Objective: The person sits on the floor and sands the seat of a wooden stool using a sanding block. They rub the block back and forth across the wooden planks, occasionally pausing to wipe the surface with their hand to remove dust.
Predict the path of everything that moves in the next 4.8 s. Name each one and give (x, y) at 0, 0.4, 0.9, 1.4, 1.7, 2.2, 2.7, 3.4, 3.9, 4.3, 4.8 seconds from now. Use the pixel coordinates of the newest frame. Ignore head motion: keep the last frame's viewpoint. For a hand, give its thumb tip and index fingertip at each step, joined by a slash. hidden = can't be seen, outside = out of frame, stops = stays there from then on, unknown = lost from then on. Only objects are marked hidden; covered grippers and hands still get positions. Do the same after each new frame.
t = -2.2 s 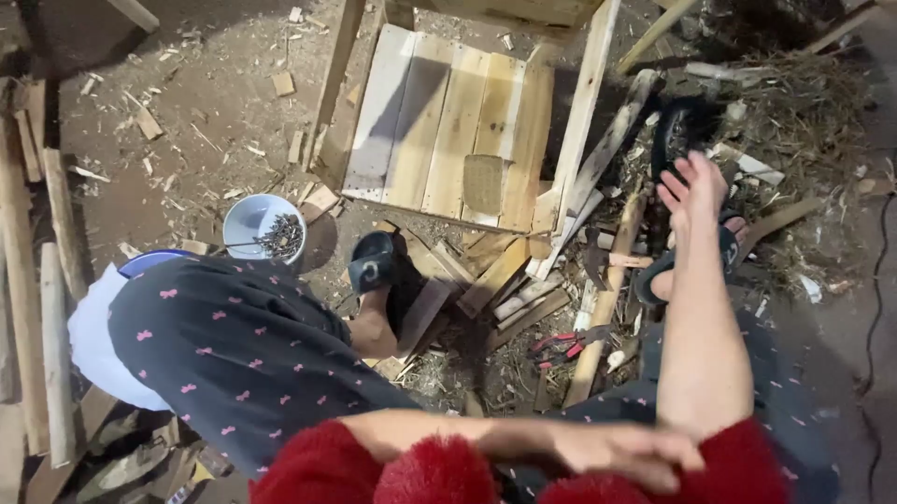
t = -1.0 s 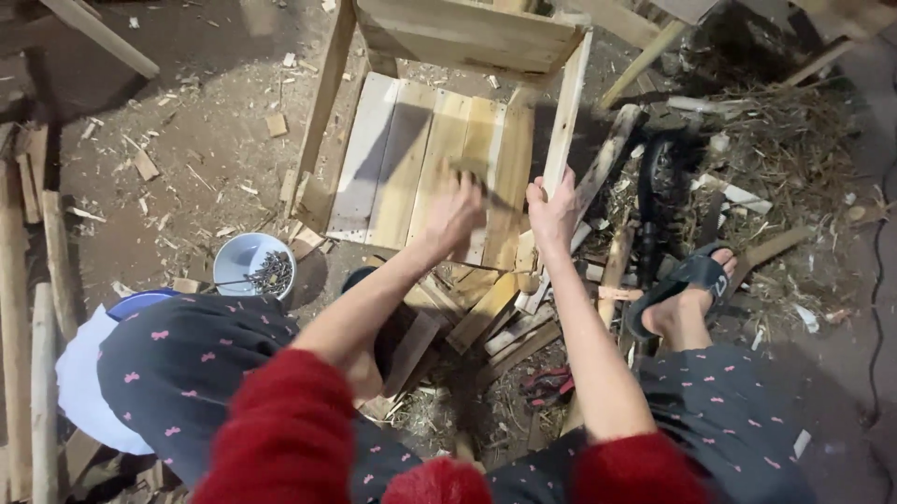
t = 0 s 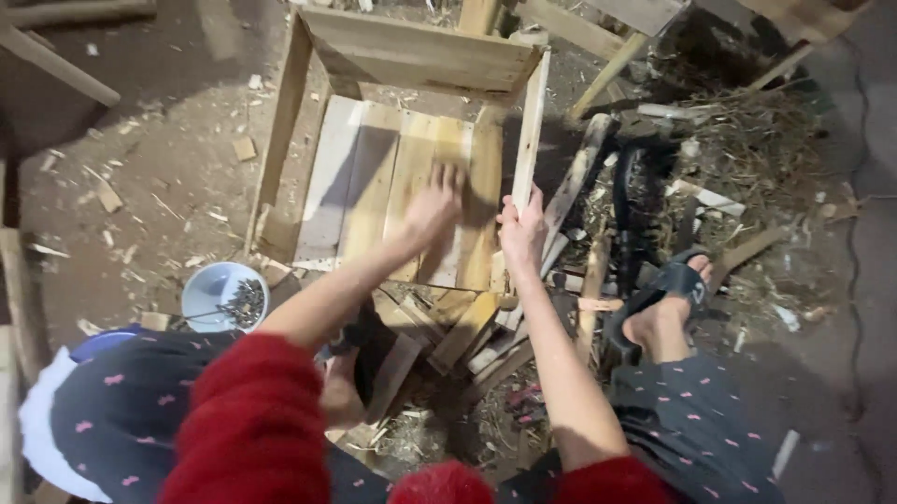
brown sandpaper piece: (447, 175) (454, 138) (457, 135) (476, 157) (477, 213) (478, 211) (469, 204) (460, 248) (460, 246) (430, 226) (455, 253)
left hand: (453, 193)/(461, 169) (465, 157)/(468, 142) (466, 155)/(469, 139) (479, 186)/(489, 165) (477, 237)/(494, 213) (486, 234)/(497, 213) (475, 243)/(492, 211) (467, 274)/(487, 249) (456, 281)/(485, 250) (425, 246)/(428, 243) (442, 274)/(473, 258)
right hand: (512, 208)/(524, 184) (515, 203)/(528, 185) (517, 204)/(531, 187) (517, 199)/(527, 185) (517, 199)/(526, 186) (517, 200)/(529, 188) (521, 201)/(528, 192) (524, 201)/(533, 193) (493, 280)/(492, 291) (453, 296)/(459, 283) (492, 296)/(501, 292)

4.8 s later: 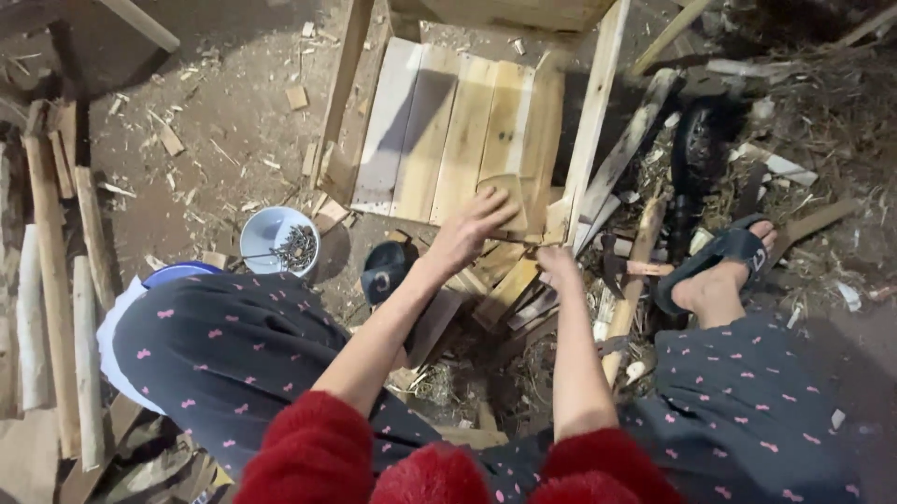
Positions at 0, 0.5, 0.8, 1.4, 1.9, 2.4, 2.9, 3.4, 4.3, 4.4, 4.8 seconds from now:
brown sandpaper piece: (502, 200) (502, 169) (507, 185) (520, 147) (512, 151) (510, 162) (481, 180) (457, 176) (385, 166) (384, 164) (441, 180)
left hand: (489, 220)/(521, 203) (517, 206)/(530, 181) (510, 223)/(523, 197) (538, 192)/(542, 157) (524, 193)/(532, 163) (519, 201)/(529, 174) (483, 213)/(499, 189) (470, 211)/(473, 186) (412, 200)/(408, 174) (412, 199)/(407, 170) (459, 207)/(462, 185)
right hand: (535, 252)/(544, 250) (552, 175)/(567, 166) (562, 172)/(564, 168) (563, 169)/(564, 163) (555, 170)/(569, 161) (555, 176)/(571, 165) (552, 180)/(566, 168) (551, 179)/(570, 170) (557, 178)/(571, 167) stops

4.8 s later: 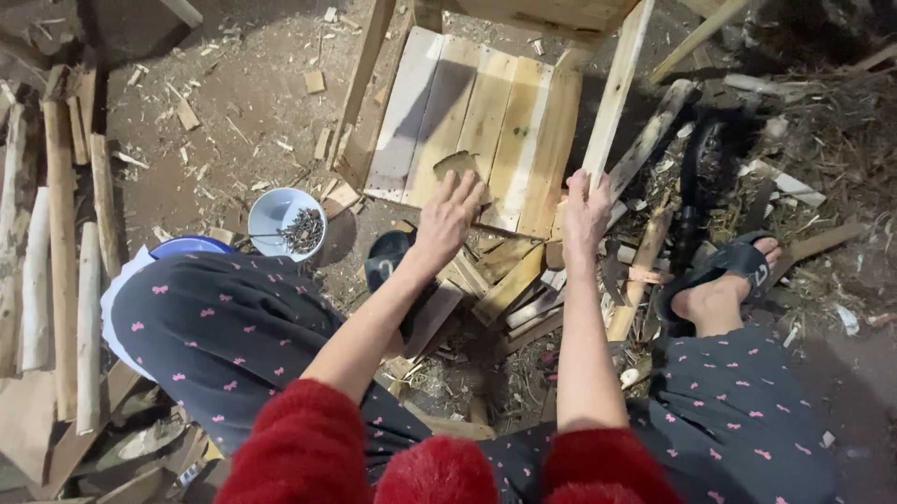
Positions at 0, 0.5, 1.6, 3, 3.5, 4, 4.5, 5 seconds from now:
brown sandpaper piece: (457, 171) (463, 138) (466, 123) (480, 89) (463, 64) (442, 64) (434, 146) (411, 100)
left hand: (473, 199)/(478, 177) (482, 181)/(489, 156) (484, 160)/(497, 144) (486, 125)/(493, 95) (472, 104)/(479, 70) (449, 104)/(458, 70) (428, 167)/(446, 143) (441, 133)/(423, 104)
right hand: (580, 170)/(587, 167) (557, 235)/(557, 234) (593, 178)/(581, 170) (594, 172)/(587, 163) (590, 172)/(582, 164) (588, 174)/(580, 167) (592, 173)/(578, 171) (593, 168)/(582, 165)

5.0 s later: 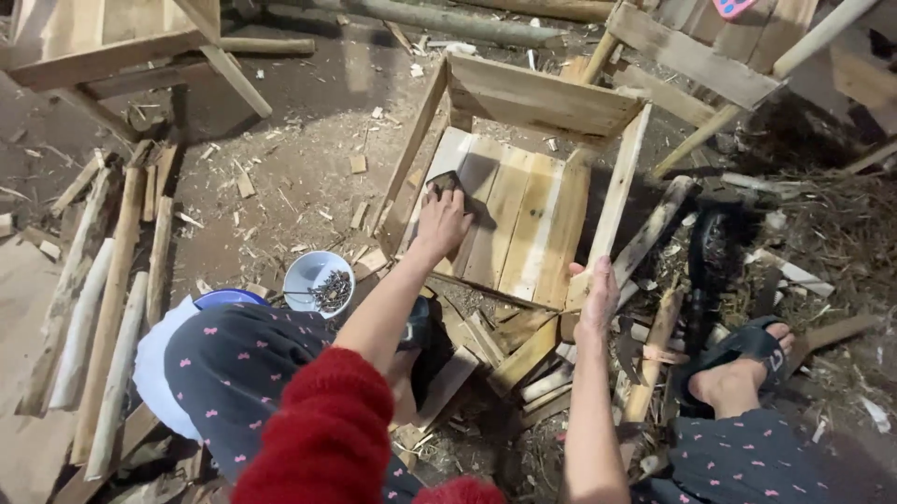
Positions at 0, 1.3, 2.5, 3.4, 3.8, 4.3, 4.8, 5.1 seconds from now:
brown sandpaper piece: (444, 188) (444, 209) (448, 206) (485, 238) (495, 219) (502, 215) (497, 220) (502, 206)
left hand: (468, 216)/(454, 192) (467, 232)/(466, 205) (475, 234)/(458, 202) (501, 275)/(497, 239) (518, 253)/(504, 219) (519, 240)/(509, 210) (500, 254)/(509, 220) (510, 236)/(520, 203)
right hand: (606, 255)/(595, 252) (601, 259)/(585, 259) (595, 260)/(579, 261) (604, 259)/(598, 250) stops

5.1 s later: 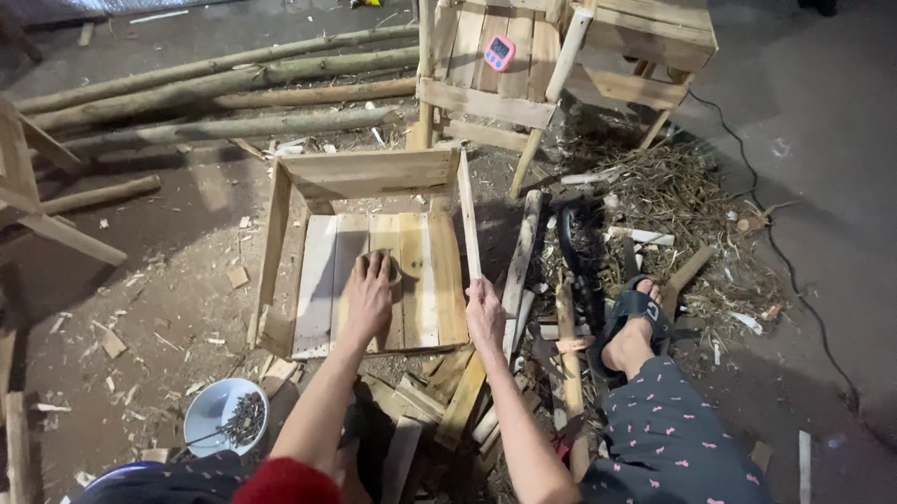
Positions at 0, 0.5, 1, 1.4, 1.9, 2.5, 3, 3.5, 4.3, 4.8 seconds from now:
brown sandpaper piece: (377, 266) (395, 289) (397, 286) (396, 284) (415, 266) (431, 234) (436, 236) (434, 237) (438, 252) (432, 298)
left hand: (394, 290)/(392, 258) (408, 316)/(411, 281) (416, 314)/(410, 279) (417, 313)/(411, 278) (431, 292)/(437, 261) (457, 253)/(452, 233) (457, 255)/(456, 235) (452, 255)/(453, 243) (463, 275)/(457, 251) (444, 325)/(451, 294)

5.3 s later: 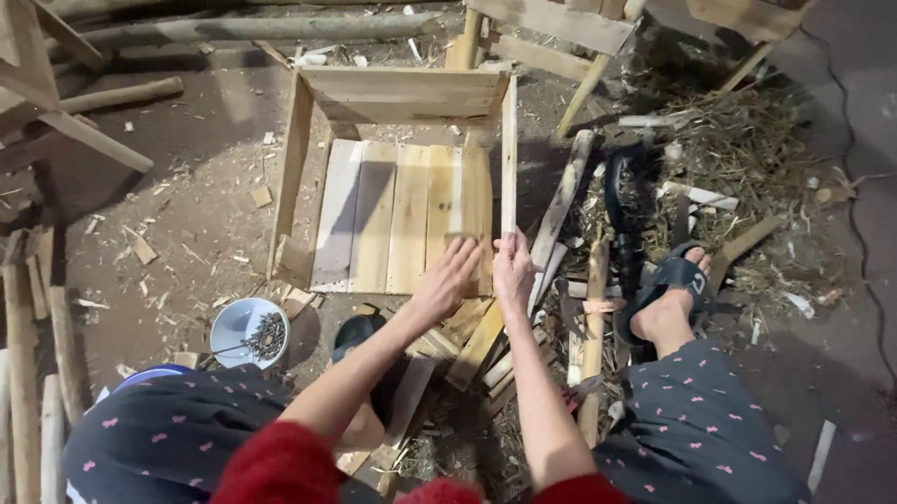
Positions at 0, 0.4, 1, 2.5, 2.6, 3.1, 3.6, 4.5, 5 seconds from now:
brown sandpaper piece: (462, 248) (450, 191) (402, 197) (372, 176) (367, 160) (367, 206) (337, 162) (331, 156) (330, 214)
left hand: (478, 275)/(482, 245) (477, 212)/(471, 191) (425, 213)/(418, 191) (383, 203)/(391, 174) (376, 192)/(384, 168) (372, 229)/(382, 198) (354, 194)/(358, 173) (355, 191)/(355, 155) (346, 236)/(343, 208)

